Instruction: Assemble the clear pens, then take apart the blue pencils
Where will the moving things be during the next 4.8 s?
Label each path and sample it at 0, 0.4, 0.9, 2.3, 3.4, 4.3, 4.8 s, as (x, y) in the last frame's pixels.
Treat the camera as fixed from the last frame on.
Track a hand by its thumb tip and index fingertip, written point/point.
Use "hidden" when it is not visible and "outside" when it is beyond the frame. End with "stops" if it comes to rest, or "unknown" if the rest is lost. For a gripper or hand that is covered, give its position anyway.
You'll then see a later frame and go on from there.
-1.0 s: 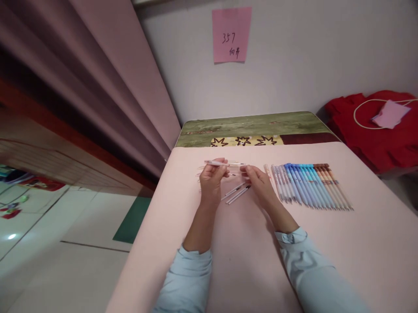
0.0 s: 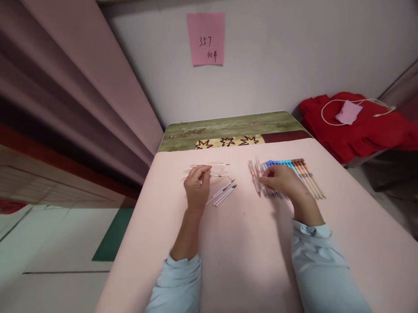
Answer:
left hand: (209, 172)/(211, 169) (203, 171)/(203, 168) (172, 172)/(171, 170) (181, 172)/(177, 171) (177, 167)/(181, 173) (204, 180)/(208, 179) (204, 179)/(209, 180)
right hand: (263, 180)/(266, 182) (261, 181)/(263, 183) (243, 173)/(245, 177) (226, 180)/(222, 176) (223, 184)/(219, 179) (228, 179)/(227, 181) (227, 180)/(225, 180)

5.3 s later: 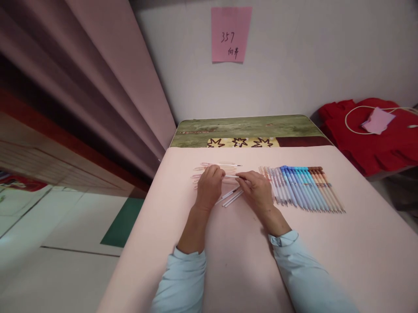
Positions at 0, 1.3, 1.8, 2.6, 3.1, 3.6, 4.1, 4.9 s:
clear pink pen barrel: hidden hidden (206, 169) (206, 170) (207, 170) (207, 170) (206, 167) (219, 200)
white pen refill: (230, 177) (254, 179) (261, 168) (260, 164) (222, 183) (223, 182) (224, 182) (229, 191)
left hand: (222, 176)/(226, 178) (224, 201)/(220, 199) (214, 175)/(215, 175) (227, 186)/(233, 183) (207, 165)/(204, 169) (207, 166)/(205, 170) (209, 165)/(208, 166) (238, 178)/(237, 187)
right hand: (238, 179)/(236, 177) (267, 163)/(264, 169) (263, 164)/(261, 164) (258, 165)/(253, 166) (227, 192)/(228, 197) (229, 190)/(229, 195) (229, 189)/(230, 194) (241, 174)/(236, 176)

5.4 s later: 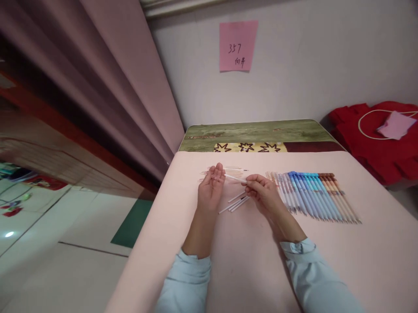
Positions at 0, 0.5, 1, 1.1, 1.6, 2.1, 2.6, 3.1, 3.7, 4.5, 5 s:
clear pink pen barrel: (214, 172) (212, 176) (211, 174) (213, 174) (222, 174) (225, 174) (226, 175) stops
left hand: (211, 172)/(212, 167) (207, 171)/(209, 166) (210, 168)/(214, 165) (214, 168)/(217, 164) (224, 168)/(225, 169) (223, 168)/(223, 170) (225, 169)/(225, 172) (223, 169)/(223, 172) (226, 169)/(226, 172) stops
right hand: (247, 182)/(248, 181) (242, 184)/(245, 183) (242, 184)/(245, 183) (241, 184)/(244, 182) (243, 181)/(246, 178) (242, 181)/(244, 180) (243, 179)/(244, 180) (239, 185)/(243, 178) (245, 178)/(242, 191) (243, 180)/(240, 190) (237, 185)/(237, 189)

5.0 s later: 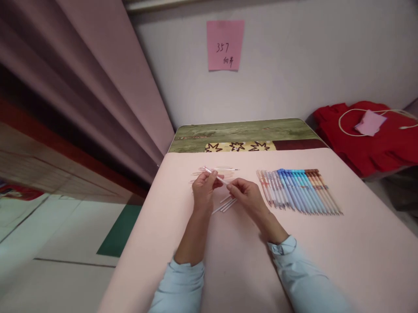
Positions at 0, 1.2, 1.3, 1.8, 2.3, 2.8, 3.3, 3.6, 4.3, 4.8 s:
clear pink pen barrel: (219, 178) (280, 187) (279, 188) hidden hidden hidden hidden hidden hidden hidden
clear pink pen barrel: hidden hidden hidden hidden (198, 186) (193, 178) (202, 180) (206, 180) (221, 179) (229, 182)
white pen refill: hidden (231, 196) (231, 196) (231, 196) (231, 196) (229, 197) (226, 197) (235, 183) (254, 173) (256, 171)
left hand: (217, 172)/(217, 175) (188, 185)/(190, 184) (187, 185)/(189, 183) (199, 192)/(199, 192) (202, 190)/(202, 191) (192, 182)/(193, 183) (203, 181)/(207, 181) (209, 185)/(210, 181) (221, 182)/(220, 183) (225, 185)/(226, 183)
right hand: (228, 186)/(229, 190) (285, 195)/(286, 195) (288, 194)/(288, 195) (244, 184)/(243, 184) (246, 182)/(245, 184) (235, 189)/(234, 189) (232, 193)/(230, 195) (238, 184)/(237, 186) (253, 171)/(254, 175) (256, 169)/(255, 175)

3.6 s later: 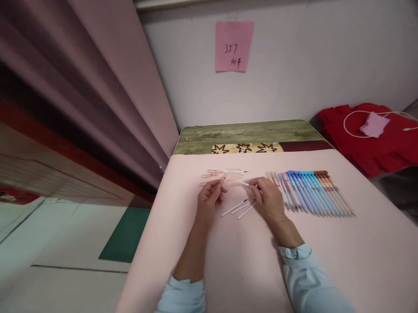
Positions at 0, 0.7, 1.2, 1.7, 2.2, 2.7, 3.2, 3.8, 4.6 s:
clear pink pen barrel: (219, 182) (233, 181) (239, 184) (242, 181) (232, 196) (229, 192) (231, 187) (232, 188) (213, 177)
white pen refill: (247, 184) (268, 175) (270, 173) (267, 174) (266, 175) (259, 178) (259, 180) (248, 184) (236, 182)
left hand: (222, 187)/(222, 183) (233, 183)/(231, 185) (235, 186)/(236, 184) (239, 185)/(240, 182) (235, 183)/(236, 190) (230, 181)/(231, 186) (232, 183)/(234, 188) (239, 185)/(235, 202) (217, 177)/(218, 172)
right hand: (251, 186)/(249, 188) (268, 173)/(268, 176) (271, 171)/(268, 176) (269, 172)/(266, 178) (264, 174)/(262, 175) (256, 177)/(255, 177) (250, 182)/(250, 179) (243, 188)/(241, 183) (242, 189)/(240, 185)

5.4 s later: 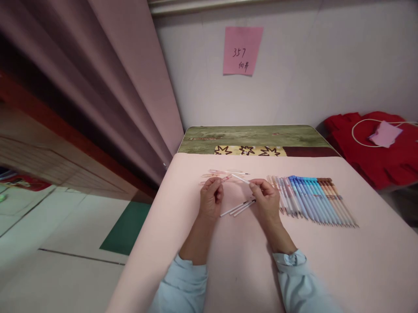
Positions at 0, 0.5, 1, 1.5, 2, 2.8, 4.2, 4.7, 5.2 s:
clear pink pen barrel: (223, 180) (218, 180) (223, 181) (230, 184) (229, 185) (230, 185) (227, 180) (289, 188) (287, 191)
left hand: (221, 180)/(219, 183) (218, 178)/(218, 178) (225, 180)/(225, 179) (228, 180)/(228, 182) (227, 180)/(228, 183) (227, 181)/(227, 182) (235, 182)/(231, 185) (224, 178)/(225, 181) (193, 176)/(193, 177)
right hand: (251, 185)/(250, 185) (244, 189)/(244, 186) (243, 188)/(247, 185) (238, 192)/(243, 183) (241, 188)/(242, 194) (238, 192)/(242, 186) (235, 191)/(236, 192) (297, 194)/(297, 197) (285, 189)/(290, 195)

